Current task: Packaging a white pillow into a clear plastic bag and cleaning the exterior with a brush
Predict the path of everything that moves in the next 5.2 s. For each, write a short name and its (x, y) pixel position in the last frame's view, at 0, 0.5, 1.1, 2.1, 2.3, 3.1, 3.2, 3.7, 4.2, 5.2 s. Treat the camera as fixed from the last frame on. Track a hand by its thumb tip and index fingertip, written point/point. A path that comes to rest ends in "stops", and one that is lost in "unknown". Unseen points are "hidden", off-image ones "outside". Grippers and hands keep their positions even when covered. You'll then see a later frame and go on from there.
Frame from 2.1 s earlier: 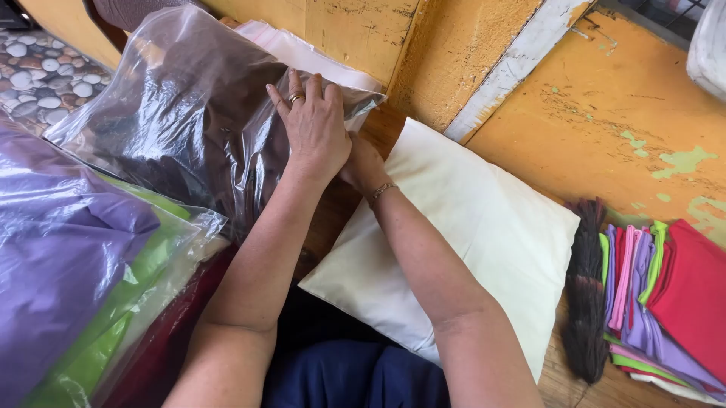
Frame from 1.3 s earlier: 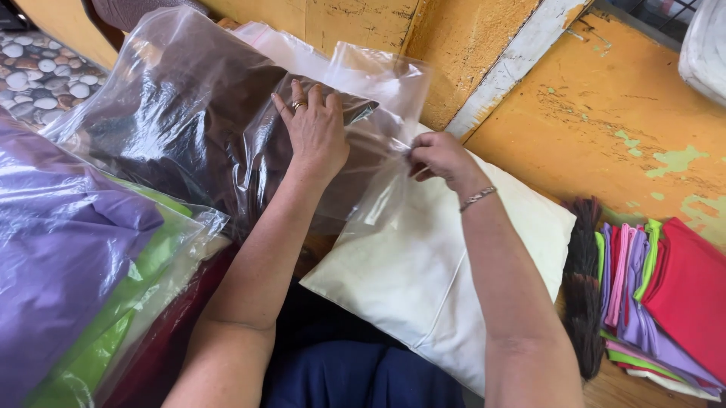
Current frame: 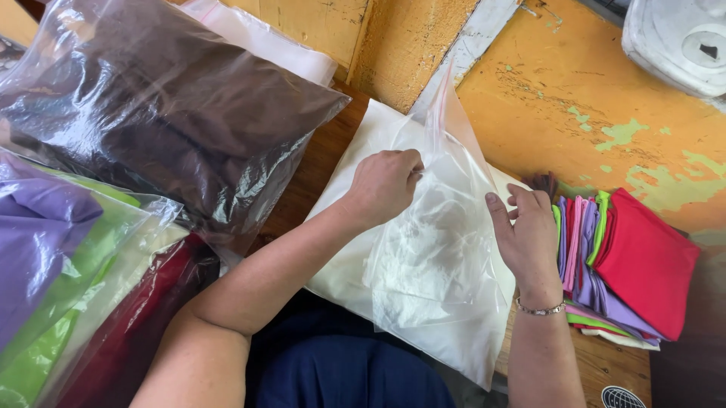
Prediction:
white pillow: (414, 240) (414, 240) (414, 240) (414, 240) (414, 240) (422, 252) (425, 251) (468, 273) (465, 278) (547, 303)
clear plastic zip bag: (437, 215) (476, 223) (542, 251) (328, 172) (334, 173) (328, 169) (326, 168) (327, 162) (318, 164) (328, 179)
left hand: (413, 178)/(412, 178) (463, 218)/(448, 203) (407, 194)/(421, 193) (449, 240)/(441, 216) (420, 203)/(428, 191) (411, 216)/(410, 213) (405, 217)/(405, 212) (395, 216)/(409, 201) (398, 218)/(409, 204) (427, 229)/(450, 210)
right hand: (487, 198)/(503, 194) (504, 208)/(497, 204) (602, 245)/(605, 230) (435, 226)/(443, 218) (451, 229)/(454, 220) (461, 200)/(491, 174) (456, 203)/(482, 185) (517, 240)/(555, 228) (460, 266)/(484, 244) (567, 305)/(558, 269)

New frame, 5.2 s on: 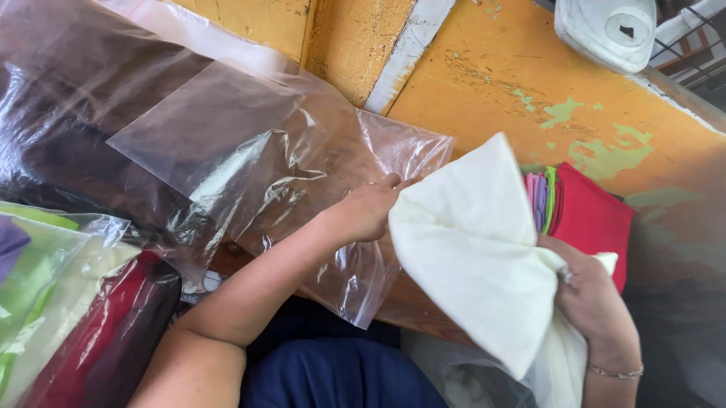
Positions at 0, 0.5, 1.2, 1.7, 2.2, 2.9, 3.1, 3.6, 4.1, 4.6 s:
white pillow: (510, 272) (477, 286) (476, 286) (467, 279) (473, 257) (448, 265) (438, 251) (425, 247) (415, 235) (396, 210)
clear plastic zip bag: (289, 176) (278, 175) (296, 167) (286, 170) (312, 143) (282, 140) (289, 133) (289, 141) (289, 143) (309, 123)
left hand: (394, 216)/(415, 195) (373, 213)/(390, 202) (397, 229)/(424, 224) (421, 245)/(449, 211) (395, 245)/(424, 209) (433, 185)/(422, 154) (448, 194)/(440, 171) (430, 195)/(418, 160) (436, 186)/(426, 158) (461, 212)/(458, 176)
right hand: (529, 273)/(518, 241) (490, 271)/(468, 279) (484, 267)/(457, 260) (468, 247)/(459, 207) (470, 233)/(479, 224) (427, 242)/(420, 239) (423, 239)/(412, 239) (472, 248)/(515, 230) (446, 282)/(453, 249) (456, 259)/(460, 244)

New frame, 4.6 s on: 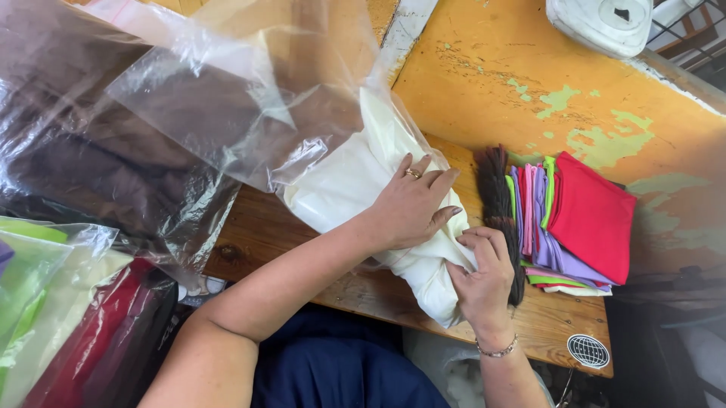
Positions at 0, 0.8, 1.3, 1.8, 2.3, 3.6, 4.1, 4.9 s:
white pillow: (391, 210) (391, 205) (415, 204) (440, 208) (430, 208) (407, 219) (388, 208) (360, 178)
clear plastic zip bag: (301, 125) (334, 136) (386, 142) (417, 160) (401, 168) (384, 191) (376, 191) (360, 178)
left hand: (459, 209)/(455, 173) (453, 205)/(454, 206) (486, 225)/(474, 193) (447, 234)/(449, 189) (457, 232)/(448, 190) (462, 233)/(458, 188) (447, 229)/(446, 184) (500, 259)/(498, 228)
right hand: (455, 257)/(459, 241) (452, 257)/(461, 251) (488, 252)/(498, 220) (483, 254)/(525, 244) (461, 277)/(538, 227) (468, 273)/(479, 239) (460, 250)/(474, 229) (493, 224)/(486, 206)

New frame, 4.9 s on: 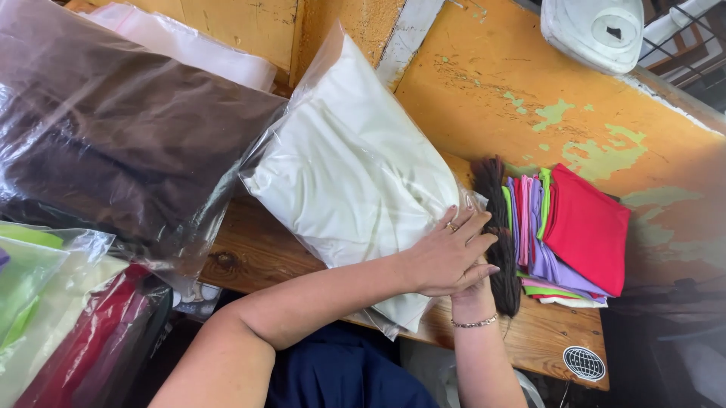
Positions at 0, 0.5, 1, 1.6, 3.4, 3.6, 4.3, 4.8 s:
white pillow: (357, 187) (388, 204) (368, 194) (365, 185) (356, 208) (368, 213) stops
clear plastic zip bag: (357, 187) (388, 206) (374, 202) (372, 201) (367, 213) (376, 217) stops
left hand: (495, 270)/(493, 238) (459, 253)/(461, 214) (469, 241)/(465, 201) (477, 238)/(462, 211) (456, 215)/(450, 171) (434, 191)/(425, 151) (423, 203)/(413, 164) (439, 199)/(421, 167)
right hand: (489, 234)/(482, 216) (463, 276)/(474, 248) (459, 231)/(463, 215) (402, 274)/(409, 261) (454, 225)/(459, 199) (465, 230)/(470, 210) (482, 198)/(483, 197) (452, 298)/(446, 292)

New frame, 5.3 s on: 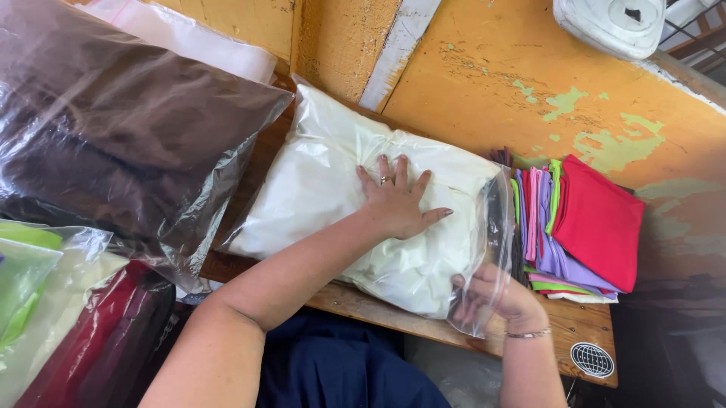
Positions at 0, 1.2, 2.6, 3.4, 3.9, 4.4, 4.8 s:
white pillow: (365, 206) (365, 202) (380, 243) (368, 233) (366, 231) (367, 221) (364, 220)
clear plastic zip bag: (374, 210) (365, 202) (382, 243) (372, 233) (368, 231) (370, 223) (367, 223)
left hand: (446, 210)/(427, 174) (398, 166)/(382, 133) (385, 215)/(373, 181) (402, 181)/(393, 152) (400, 188)/(386, 158) (408, 162)/(396, 138) (408, 171)/(411, 144)
right hand: (461, 282)/(450, 279) (413, 191)/(441, 172) (427, 226)/(452, 199) (411, 185)/(437, 172) (427, 191)/(455, 174) (478, 200)/(493, 202) (481, 199)/(492, 207)

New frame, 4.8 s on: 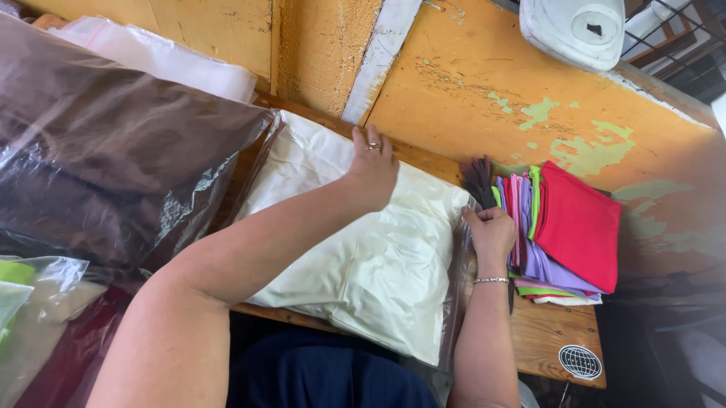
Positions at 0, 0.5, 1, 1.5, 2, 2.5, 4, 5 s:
white pillow: (352, 236) (341, 238) (342, 235) (338, 231) stops
clear plastic zip bag: (355, 238) (344, 240) (345, 238) (340, 234) stops
left hand: (393, 186)/(394, 160) (440, 223)/(437, 186) (445, 228)/(444, 188) (444, 232)/(435, 183) (446, 235)/(439, 188) (440, 234)/(434, 195) (442, 225)/(432, 190) (441, 226)/(433, 187)
right hand: (466, 210)/(477, 217) (468, 204)/(467, 208) (472, 179)/(439, 189) (454, 190)/(445, 191) (460, 187)/(442, 182) (457, 235)/(451, 235) (435, 324)/(440, 312) (469, 314)/(480, 302)

